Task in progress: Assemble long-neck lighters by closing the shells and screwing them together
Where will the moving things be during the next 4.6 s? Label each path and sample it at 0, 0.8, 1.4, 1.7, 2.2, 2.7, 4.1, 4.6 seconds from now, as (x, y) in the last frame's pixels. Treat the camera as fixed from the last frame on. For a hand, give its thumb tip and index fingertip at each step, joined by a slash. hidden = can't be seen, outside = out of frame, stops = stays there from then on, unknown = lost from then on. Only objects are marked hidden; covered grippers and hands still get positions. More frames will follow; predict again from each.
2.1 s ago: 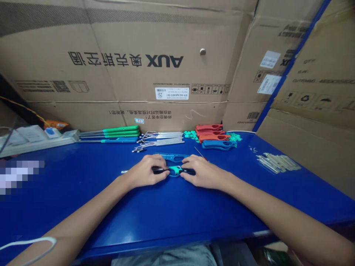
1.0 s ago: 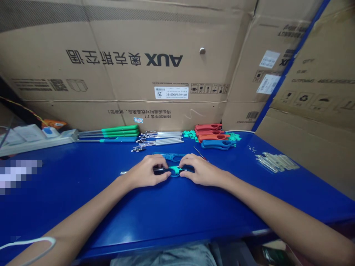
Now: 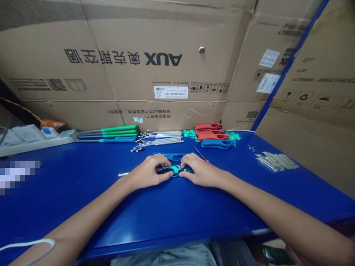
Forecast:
small screwdriver with red and clear handle: (202, 155) (202, 155) (192, 154) (189, 164) (189, 165) stops
left hand: (172, 173)/(171, 170) (171, 174)/(170, 172) (173, 178)/(166, 170) (173, 177)/(164, 174) (163, 169)/(163, 171) (165, 170)/(165, 172) (177, 178)/(175, 172) (176, 176)/(175, 171)
right hand: (181, 174)/(181, 170) (189, 164)/(184, 164) (196, 154)/(195, 158) (193, 164)/(192, 166) (193, 166)/(192, 168) (193, 166)/(191, 168) (198, 166)/(198, 168) (195, 167)/(195, 169)

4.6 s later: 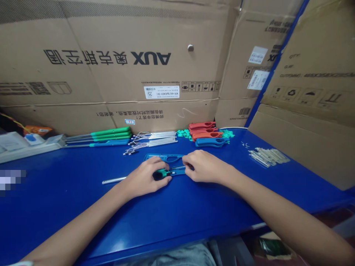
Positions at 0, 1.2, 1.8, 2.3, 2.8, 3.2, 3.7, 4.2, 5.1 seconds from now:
open blue long-neck lighter with green trigger: (165, 174) (164, 172) (164, 172) (164, 173) (163, 172) (163, 173) (161, 175) (162, 178) (164, 184)
small screwdriver with red and clear handle: (184, 167) (185, 167) (191, 155) (197, 160) stops
clear lighter gas tank: hidden hidden hidden hidden (264, 146) (239, 139) (183, 159) (175, 166) (176, 174)
right hand: (189, 167)/(189, 170) (188, 167)/(187, 170) (196, 157)/(192, 158) (235, 139)/(233, 138) (255, 142)/(257, 142) (240, 137)/(240, 143) (179, 158)/(177, 161) (173, 163)/(177, 170) (174, 179)/(175, 175)

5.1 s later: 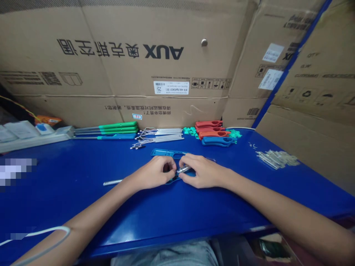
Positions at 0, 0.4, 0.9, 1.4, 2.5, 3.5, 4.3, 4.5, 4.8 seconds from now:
left hand: (174, 172)/(174, 174) (173, 172)/(175, 175) (174, 170)/(178, 168) (174, 171)/(179, 166) (174, 173)/(178, 164) (174, 175)/(177, 175) (173, 174)/(176, 177) stops

